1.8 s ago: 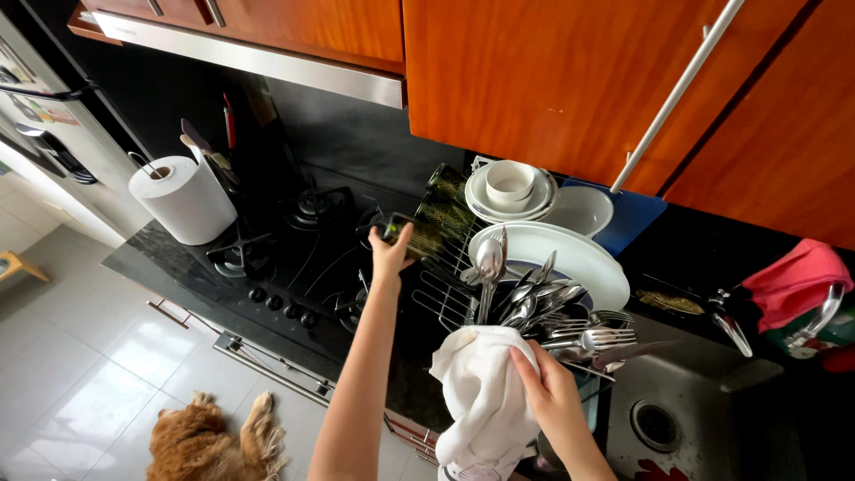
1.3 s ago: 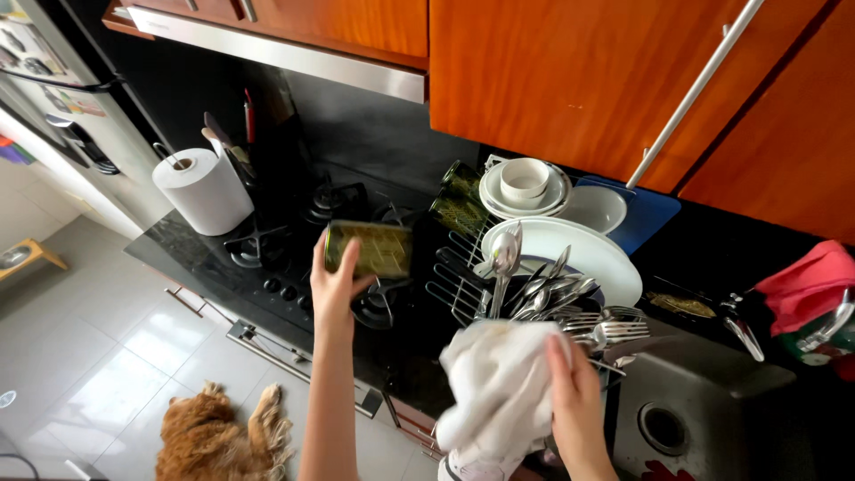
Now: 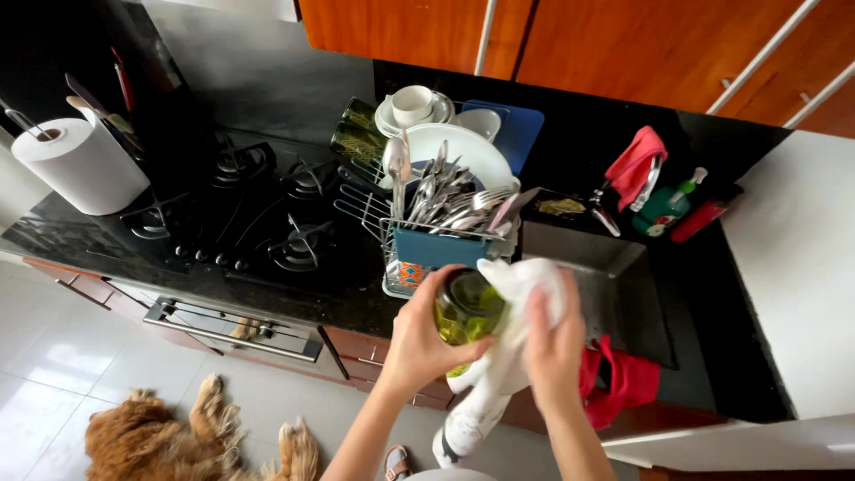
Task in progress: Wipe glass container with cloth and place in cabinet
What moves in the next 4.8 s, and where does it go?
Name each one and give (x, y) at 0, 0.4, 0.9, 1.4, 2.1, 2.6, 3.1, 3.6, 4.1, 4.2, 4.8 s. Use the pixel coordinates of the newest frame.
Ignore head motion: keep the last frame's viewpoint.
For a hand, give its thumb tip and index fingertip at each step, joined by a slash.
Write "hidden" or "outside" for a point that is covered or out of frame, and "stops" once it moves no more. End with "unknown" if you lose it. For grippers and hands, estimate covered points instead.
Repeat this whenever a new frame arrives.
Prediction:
green patterned glass: (468, 310) (554, 411) outside outside outside outside outside outside outside outside outside
white dish cloth: (505, 350) (583, 408) outside outside outside outside outside outside outside outside outside
left hand: (488, 341)/(461, 270) (563, 378)/(535, 344) outside/(458, 463) outside outside outside outside outside outside outside outside
right hand: (524, 303)/(523, 280) (600, 403)/(586, 340) outside outside outside outside outside outside outside outside outside

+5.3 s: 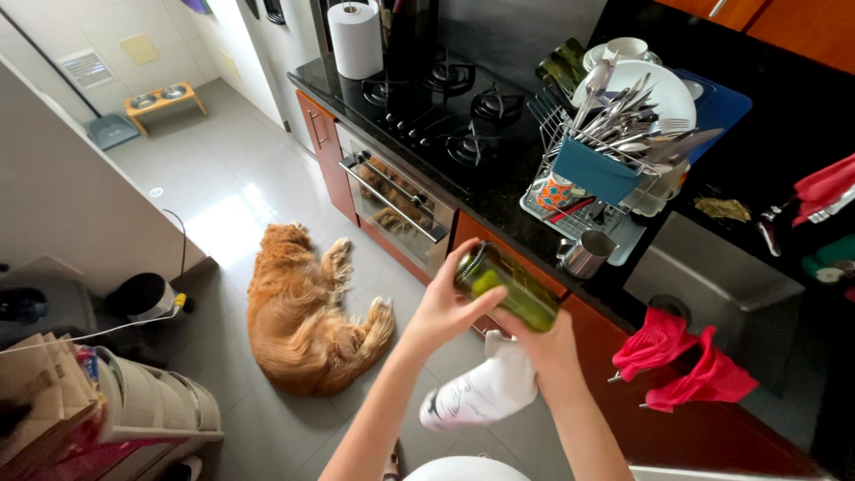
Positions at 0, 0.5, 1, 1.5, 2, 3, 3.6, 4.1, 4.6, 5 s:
green patterned glass: (506, 287) (500, 301) (497, 304) (498, 299) (510, 304) (501, 308) (421, 274) (460, 339) (462, 323) (476, 307)
white dish cloth: (486, 385) (498, 383) (495, 390) (488, 379) (496, 379) (486, 380) (515, 349) (487, 327) (472, 358) (481, 374)
left hand: (505, 297)/(481, 243) (488, 316)/(480, 257) (489, 308)/(480, 261) (487, 269)/(475, 262) (504, 323)/(496, 262) (496, 324)/(487, 270) (392, 258)/(409, 263) (445, 278)/(452, 295) (443, 281)/(446, 280) (469, 293)/(453, 274)
right hand: (485, 320)/(504, 294) (509, 308)/(514, 297) (505, 309)/(508, 302) (474, 331)/(485, 296) (504, 289)/(531, 290) (517, 293)/(521, 297) (524, 328)/(529, 293) (473, 341)/(462, 317) (487, 340)/(467, 297) (506, 313)/(493, 287)

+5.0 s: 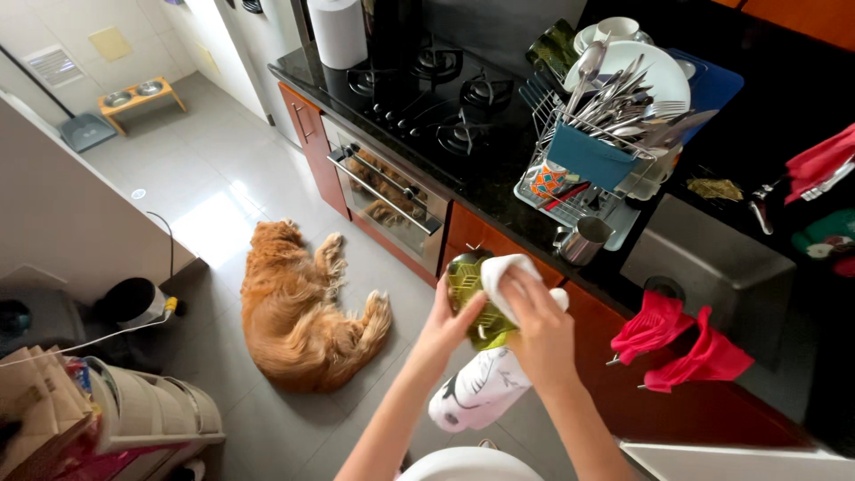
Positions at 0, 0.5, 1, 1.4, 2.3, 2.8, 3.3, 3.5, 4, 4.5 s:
green patterned glass: (481, 301) (474, 303) (468, 298) (470, 299) (456, 315) (448, 318) (439, 317) (441, 320) (472, 296) (533, 321)
white dish cloth: (489, 367) (508, 348) (495, 344) (499, 331) (468, 336) (470, 322) (436, 349) (439, 331) (476, 328) (509, 356)
left hand: (473, 287)/(455, 267) (475, 315)/(452, 247) (488, 331)/(475, 266) (477, 329)/(474, 263) (465, 339)/(463, 275) (463, 337)/(445, 271) (441, 285)/(446, 275) (444, 285)/(452, 275) (469, 257)/(474, 248) (517, 324)/(541, 254)
right hand: (511, 305)/(497, 279) (489, 349)/(517, 282) (483, 310)/(483, 289) (474, 300)/(481, 285) (455, 308)/(458, 292) (485, 292)/(479, 276) (460, 295)/(468, 287) (456, 295)/(465, 289) (483, 322)/(493, 267) (556, 310)/(573, 286)

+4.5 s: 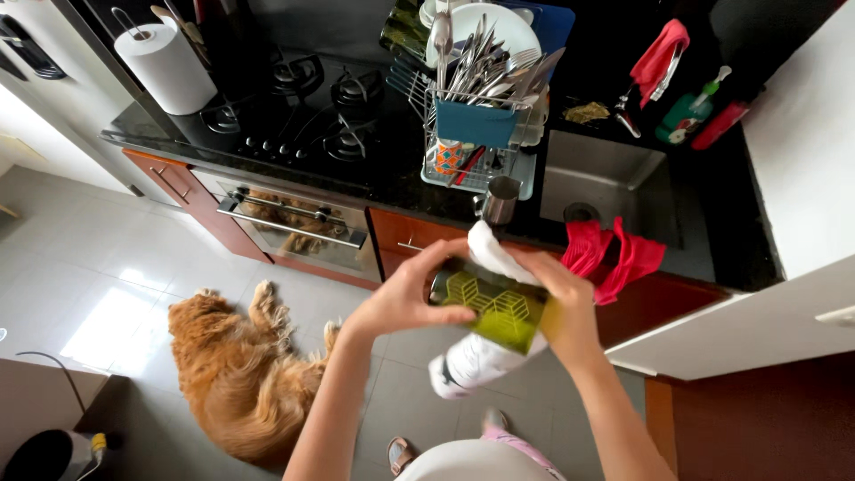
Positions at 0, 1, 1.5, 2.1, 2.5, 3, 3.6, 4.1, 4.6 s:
green patterned glass: (489, 303) (479, 278) (510, 270) (499, 276) (510, 279) (496, 286) (594, 220) (540, 297) (533, 311)
white dish cloth: (481, 345) (508, 341) (508, 363) (516, 364) (524, 347) (518, 379) (535, 311) (476, 271) (487, 289)
left hand: (477, 315)/(472, 239) (442, 240)/(449, 242) (496, 267)/(481, 233) (479, 258)/(471, 260) (512, 305)/(490, 249) (455, 258)/(460, 255) (472, 325)/(466, 321) (512, 269)/(514, 244) (544, 281)/(547, 271)
right hand: (505, 283)/(511, 255) (494, 314)/(479, 282) (517, 267)/(528, 263) (498, 311)/(495, 291) (524, 260)/(525, 257) (488, 324)/(487, 295) (583, 241)/(590, 227) (518, 302)/(519, 295) (503, 313)/(531, 330)

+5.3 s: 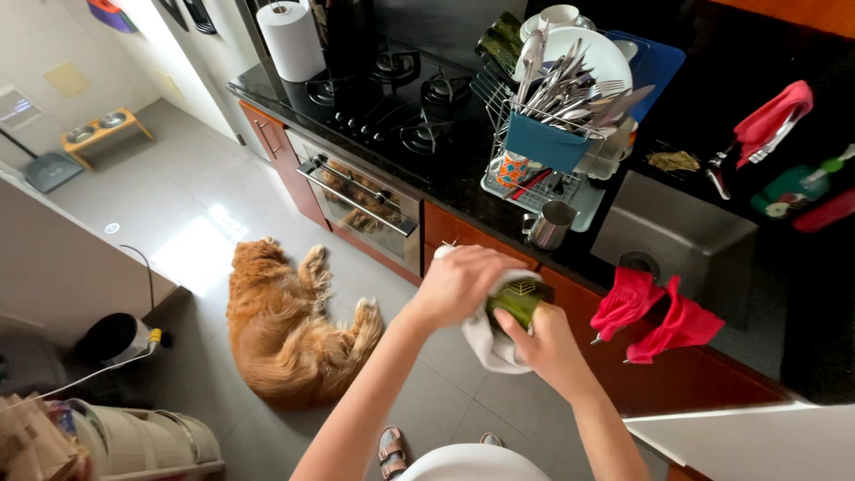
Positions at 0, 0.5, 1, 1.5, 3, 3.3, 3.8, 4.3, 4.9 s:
green patterned glass: (518, 301) (510, 299) (508, 300) (527, 302) (475, 268) (503, 282) (512, 291) (504, 285) (571, 294)
white dish cloth: (490, 327) (479, 326) (481, 327) (494, 325) (469, 322) (478, 329) (477, 314) (473, 320) (528, 314)
left hand: (510, 278)/(519, 278) (489, 273)/(502, 266) (486, 285)/(491, 269) (490, 311)/(494, 259) (461, 296)/(450, 257) (479, 301)/(466, 264) (468, 272)/(469, 246) (467, 280)/(456, 244) (533, 308)/(533, 240)
right hand: (494, 308)/(522, 341) (511, 301)/(515, 334) (498, 290)/(506, 316) (529, 284)/(527, 304) (510, 269)/(526, 243) (522, 272)/(523, 268) (505, 298)/(498, 294) (505, 283)/(498, 290) (596, 272)/(568, 288)

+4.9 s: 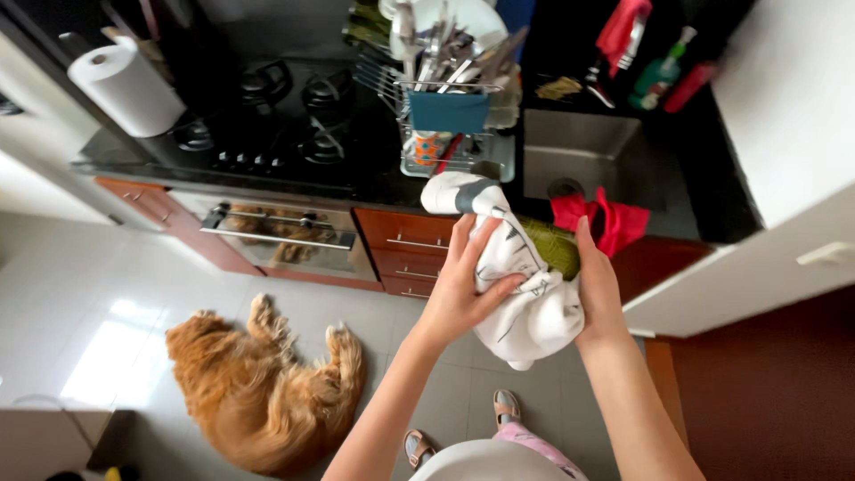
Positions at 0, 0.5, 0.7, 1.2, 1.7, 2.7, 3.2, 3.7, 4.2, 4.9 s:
green patterned glass: (545, 249) (594, 260) (662, 233) (722, 209) (653, 144) (699, 42) (715, 40) (703, 99) (700, 91) (645, 123)
white dish cloth: (514, 283) (541, 291) (592, 298) (738, 283) (756, 180) (674, 116) (703, 121) (738, 170) (725, 172) (739, 149)
left hand: (517, 276)/(492, 213) (533, 256)/(521, 245) (553, 270)/(547, 255) (722, 225)/(710, 181) (650, 142)/(630, 132) outside outside outside (607, 47)/(573, 41) (639, 110)/(609, 108)
right hand: (559, 220)/(536, 243) (565, 274)/(579, 268) (650, 248)/(662, 245) (721, 198)/(721, 216) (802, 108)/(801, 101) (714, 61)/(721, 80) (737, 58)/(757, 80) (731, 115)/(732, 114) (724, 109)/(745, 126) (753, 120)/(759, 103)

